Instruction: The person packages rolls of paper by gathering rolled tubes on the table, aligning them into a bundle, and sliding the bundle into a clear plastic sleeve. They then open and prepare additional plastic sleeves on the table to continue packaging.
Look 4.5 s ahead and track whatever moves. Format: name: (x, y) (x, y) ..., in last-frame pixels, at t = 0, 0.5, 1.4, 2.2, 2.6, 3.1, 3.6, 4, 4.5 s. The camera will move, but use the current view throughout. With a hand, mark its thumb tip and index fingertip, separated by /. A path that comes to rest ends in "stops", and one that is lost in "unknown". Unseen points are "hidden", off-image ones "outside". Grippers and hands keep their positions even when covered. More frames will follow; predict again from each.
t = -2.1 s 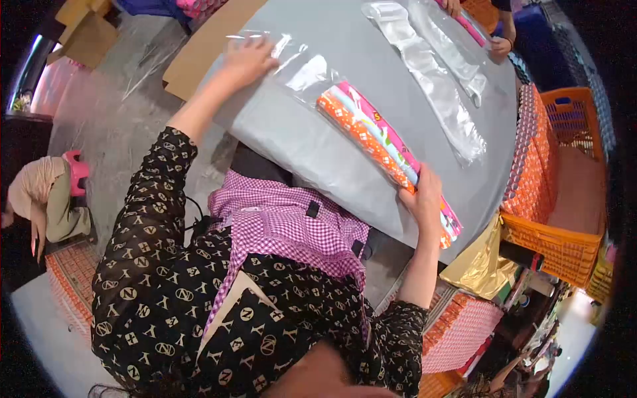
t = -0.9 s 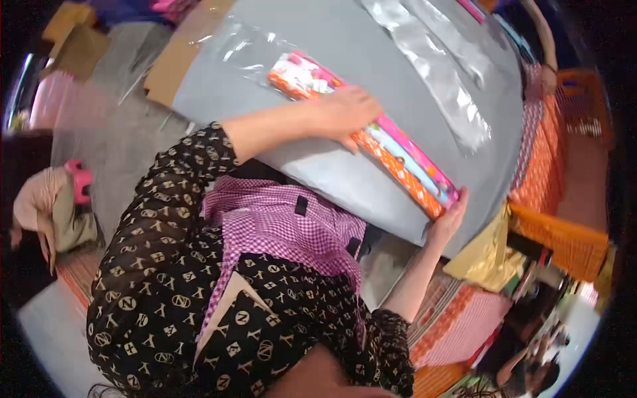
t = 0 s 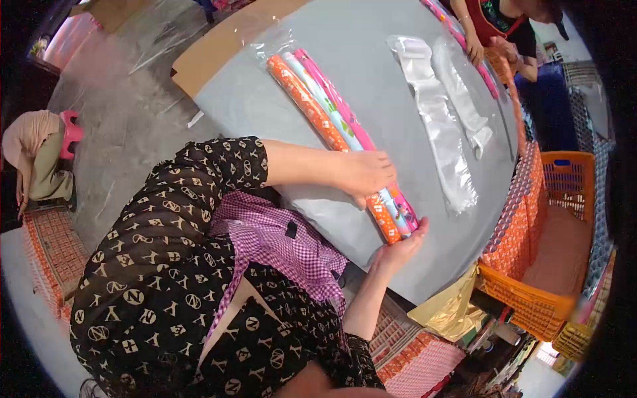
bundle of three patterned paper rolls: (353, 142) (344, 135) (334, 128) (319, 111) (323, 119) (328, 126) (328, 127) (327, 125) (317, 113)
clear plastic sleeve: (328, 104) (339, 128) (338, 135) (325, 118) (329, 127) (334, 133) (342, 145) (338, 140) (329, 126)
left hand: (359, 204)/(386, 179) (379, 223)/(396, 208) (330, 179)/(367, 147) (344, 195)/(380, 162) (347, 194)/(376, 163) (346, 193)/(381, 158) (343, 193)/(385, 153) (346, 193)/(382, 154) (342, 198)/(377, 159)
right hand: (423, 232)/(424, 218) (419, 227)/(420, 211) (409, 238)/(398, 218) (405, 218)/(394, 200) (395, 205)/(391, 193) (382, 200)/(395, 193) (417, 236)/(426, 229) (419, 247)/(418, 237) (385, 214)/(394, 200)

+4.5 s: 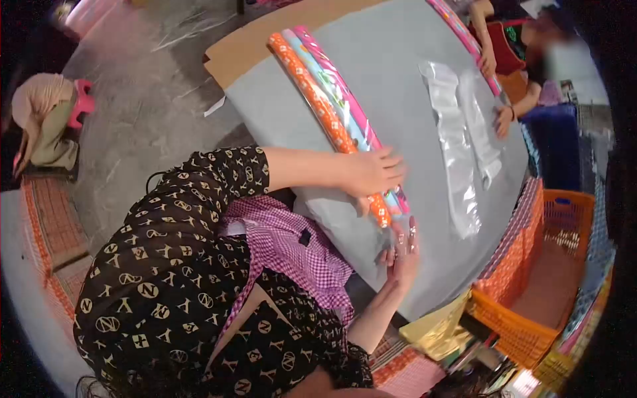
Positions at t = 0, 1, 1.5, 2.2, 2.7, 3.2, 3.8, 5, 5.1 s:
bundle of three patterned paper rolls: (346, 120) (342, 119) (340, 118) (346, 134) (351, 133) (338, 117) (340, 115) (340, 121) (342, 125)
left hand: (359, 212)/(400, 177) (332, 171)/(376, 134) (334, 171)/(375, 133) (335, 167)/(378, 137) (336, 168)/(379, 135) (335, 173)/(375, 138) stops
right hand: (399, 233)/(408, 220) (389, 234)/(387, 235) (385, 233)/(380, 238) (397, 234)/(394, 225) (405, 226)/(395, 236) (403, 221)/(402, 229) stops

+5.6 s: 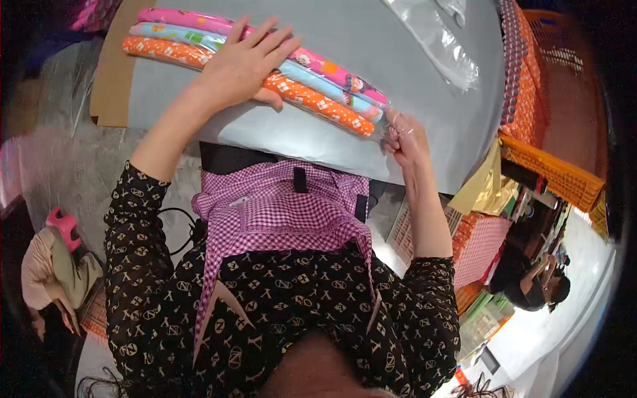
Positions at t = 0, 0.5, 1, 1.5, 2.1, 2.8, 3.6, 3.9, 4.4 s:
bundle of three patterned paper rolls: (261, 60) (245, 55) (237, 55) (253, 61) (257, 63) (262, 64) stops
clear plastic sleeve: (274, 65) (263, 60) (260, 58) (266, 65) (270, 68) (275, 69) stops
left hand: (276, 101)/(297, 39) (272, 104)/(289, 37) (270, 105)/(286, 40) (268, 104)/(287, 37) (268, 102)/(286, 39) (288, 103)/(301, 46) (322, 93)/(327, 60) stops
right hand: (388, 110)/(388, 121) (376, 115)/(378, 123) (383, 106)/(379, 109) (370, 118)/(371, 125) (369, 113)/(376, 125) (361, 113)/(364, 124) (362, 114)/(365, 124) (358, 116)/(351, 119) (376, 112)/(363, 112)

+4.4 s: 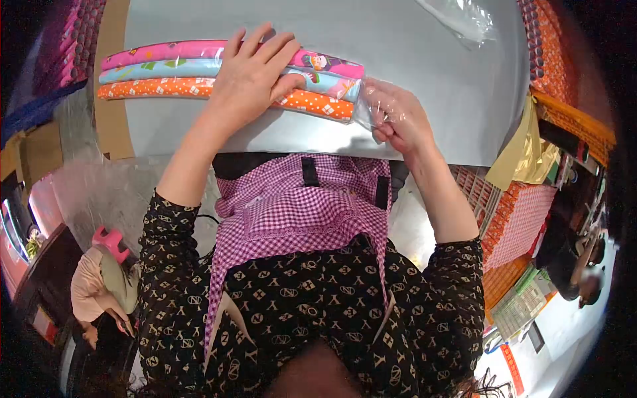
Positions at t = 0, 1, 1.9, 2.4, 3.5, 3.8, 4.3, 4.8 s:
bundle of three patterned paper rolls: (229, 69) (222, 70) (210, 73) (211, 74) (222, 73) stops
clear plastic sleeve: (244, 71) (239, 71) (228, 72) (228, 73) (237, 75) stops
left hand: (299, 79)/(295, 43) (297, 77)/(294, 44) (296, 87)/(286, 49) (302, 90)/(291, 51) (274, 107)/(261, 47) (276, 113)/(258, 49) stops
right hand: (369, 86)/(360, 88) (367, 101)/(364, 100) (355, 101)/(358, 107) (354, 93)/(366, 103) (364, 118)/(360, 115) (358, 117)/(355, 112) (348, 110)/(343, 116) (352, 114)/(352, 114)

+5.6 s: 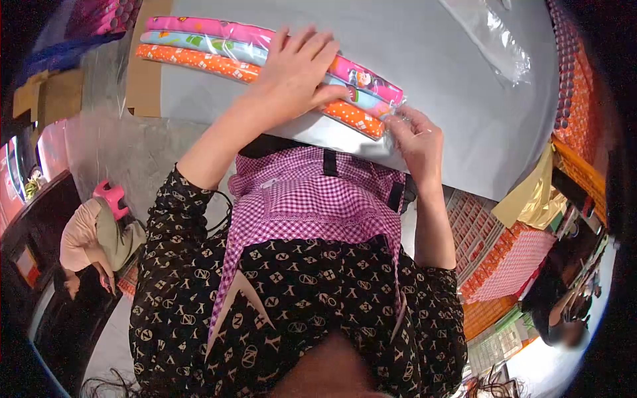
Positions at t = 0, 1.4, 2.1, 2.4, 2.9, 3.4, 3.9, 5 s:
bundle of three patterned paper rolls: (274, 60) (270, 60) (249, 48) (248, 47) (243, 47) (246, 47) (241, 46) (255, 51)
clear plastic sleeve: (287, 65) (284, 65) (266, 52) (266, 51) (264, 49) (266, 50) (263, 49) (272, 54)
left hand: (344, 91)/(335, 44) (349, 88)/(345, 52) (348, 83)/(336, 58) (348, 86)/(341, 55) (346, 84)/(338, 54) (347, 86)/(339, 51) (346, 86)/(339, 51) (347, 86)/(346, 53)
right hand: (389, 120)/(396, 112) (386, 112)/(390, 122) (386, 99)/(384, 107) (390, 96)/(393, 106) (402, 94)/(404, 111) (397, 85)/(403, 99) (402, 89)/(409, 101) (388, 115)/(387, 120)

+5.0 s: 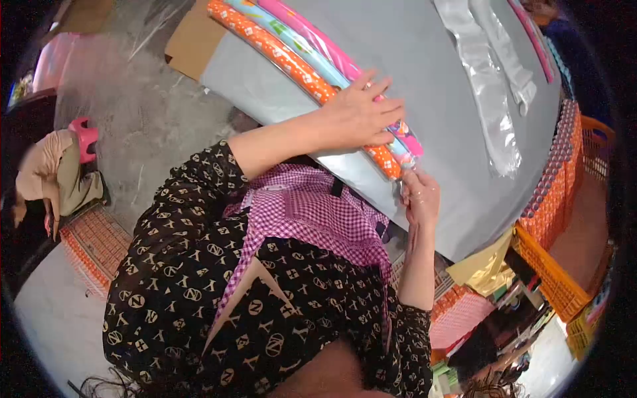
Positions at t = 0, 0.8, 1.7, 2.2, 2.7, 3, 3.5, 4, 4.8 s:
bundle of three patterned paper rolls: (328, 71) (320, 63) (332, 79) (321, 67) (315, 62) (314, 62) (334, 80) (334, 75) (330, 105)
clear plastic sleeve: (337, 80) (332, 73) (339, 87) (331, 76) (327, 71) (329, 71) (341, 87) (339, 80) (332, 111)
left hand: (388, 137)/(400, 112) (388, 141)/(399, 113) (387, 133)/(401, 113) (387, 136)/(398, 113) (388, 137)/(397, 115) (385, 152)/(398, 119) (376, 155)/(406, 119) (380, 137)/(404, 92) (310, 92)/(336, 99)
right hand: (404, 170)/(401, 173) (413, 160)/(411, 167) (397, 179)/(395, 186) (398, 175)/(395, 183) (399, 170)/(400, 180) (407, 174)/(405, 183) (396, 194)/(437, 158) (416, 169)/(423, 159) (368, 223)/(369, 226)

